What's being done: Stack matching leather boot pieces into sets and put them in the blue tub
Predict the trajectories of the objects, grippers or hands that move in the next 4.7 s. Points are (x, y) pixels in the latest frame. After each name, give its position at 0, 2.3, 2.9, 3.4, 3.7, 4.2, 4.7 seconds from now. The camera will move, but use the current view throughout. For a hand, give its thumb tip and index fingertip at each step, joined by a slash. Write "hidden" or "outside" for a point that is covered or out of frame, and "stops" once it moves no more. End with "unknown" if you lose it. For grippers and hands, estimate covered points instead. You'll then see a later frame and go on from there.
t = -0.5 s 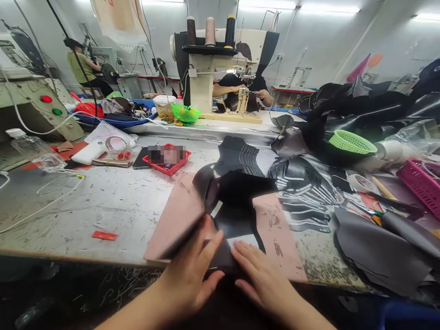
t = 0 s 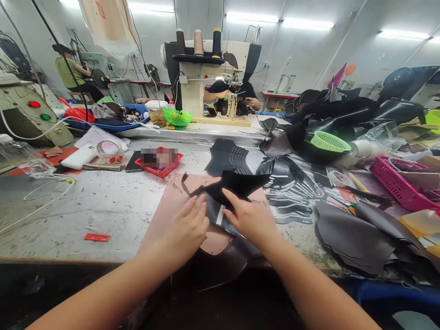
black leather boot upper: (223, 209) (198, 209) (220, 227) (226, 253) stops
gray-brown leather boot lining: (364, 237) (236, 240) (221, 235) (221, 233) (223, 232) (226, 232) (229, 232)
left hand: (204, 230)/(206, 221) (171, 232)/(194, 230) (182, 239)/(186, 241) (179, 236)/(179, 242) (182, 237)/(176, 242) (181, 239)/(184, 240) (203, 229)/(213, 225)
right hand: (226, 209)/(225, 192) (234, 204)/(235, 205) (218, 209)/(223, 212) stops

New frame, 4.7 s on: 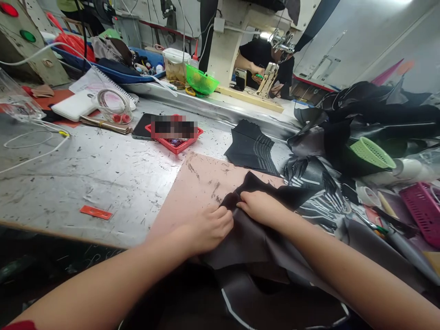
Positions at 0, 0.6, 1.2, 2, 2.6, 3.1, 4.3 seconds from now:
black leather boot upper: (258, 270) (258, 270) (258, 270) (266, 198) (232, 207) stops
gray-brown leather boot lining: (261, 240) (257, 234) (262, 239) (248, 197) (260, 200) (264, 200) (253, 201)
left hand: (223, 225)/(232, 221) (232, 212)/(234, 205) (239, 228)/(244, 208) (242, 158)/(241, 138) (247, 255)/(240, 243) (263, 228)/(246, 228) (260, 234)/(254, 231)

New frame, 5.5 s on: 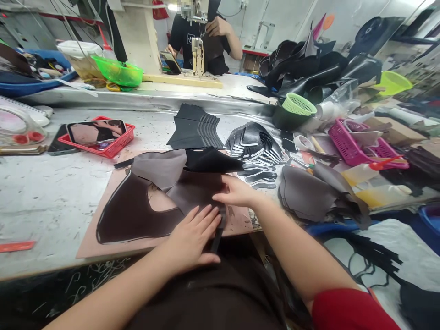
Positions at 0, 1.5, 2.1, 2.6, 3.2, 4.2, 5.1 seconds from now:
black leather boot upper: (155, 211) (144, 216) (149, 215) (151, 217) (148, 218) (149, 217) (197, 181)
gray-brown leather boot lining: (182, 183) (178, 190) (176, 189) (174, 188) (175, 190) (177, 197) (172, 169)
left hand: (218, 258)/(220, 219) (213, 223)/(219, 213) (212, 217)/(216, 201) (212, 219)/(214, 206) (212, 217)/(217, 202) (207, 290)/(215, 259) (154, 152)/(172, 160)
right hand: (217, 197)/(210, 187) (217, 196)/(221, 191) (221, 196)/(218, 196) (221, 202)/(215, 204) (221, 193)/(217, 193) (200, 217)/(206, 196) (193, 195)/(190, 187)

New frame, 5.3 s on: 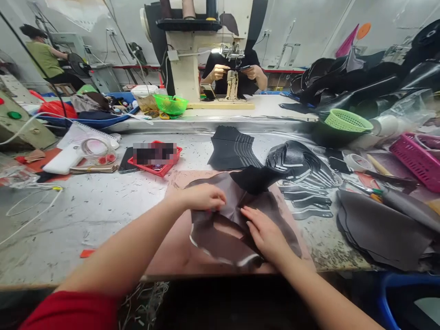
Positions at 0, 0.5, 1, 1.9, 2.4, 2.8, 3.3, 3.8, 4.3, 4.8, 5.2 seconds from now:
black leather boot upper: (234, 229) (230, 232) (226, 241) (231, 236) (229, 260) (237, 259) (236, 253) (228, 243) (232, 249) (238, 258) (238, 256)
gray-brown leather boot lining: (237, 206) (237, 207) (229, 213) (232, 212) (228, 243) (231, 237) (233, 240) (237, 253) (244, 268) (229, 237) (233, 241)
left hand: (227, 202)/(226, 206) (218, 229)/(235, 214) (217, 243)/(230, 222) (216, 238)/(229, 223) (215, 270)/(227, 256) (227, 263)/(226, 231) (226, 261)/(233, 237) (232, 270)/(235, 246) (228, 280)/(236, 260) unknown
right hand: (250, 221)/(239, 212) (238, 246)/(232, 219) (240, 236)/(229, 228) (255, 260)/(238, 235) (283, 295)/(269, 291) (257, 274)/(240, 249) (255, 258)/(239, 245) (246, 234)/(248, 233) (247, 255)/(246, 251) (243, 243)/(242, 238) (249, 241)/(247, 241)

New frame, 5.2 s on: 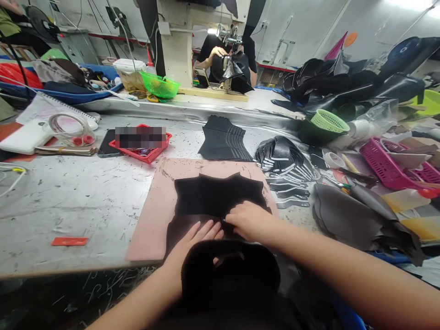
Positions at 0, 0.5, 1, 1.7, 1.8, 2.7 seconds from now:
black leather boot upper: (223, 243) (219, 232) (219, 223) (218, 225) (218, 227) (224, 223)
gray-brown leather boot lining: (220, 229) (231, 240) (233, 236) (227, 233) (226, 230) (227, 228)
left hand: (218, 255)/(224, 235) (216, 246)/(226, 228) (220, 242)/(227, 226) (215, 235)/(222, 219) (214, 238)/(221, 219) (212, 252)/(225, 228)
right hand: (235, 229)/(233, 229) (230, 220)/(238, 222) (240, 219)/(234, 213) (236, 235)/(224, 216) (240, 235)/(230, 214) (244, 248)/(233, 227)

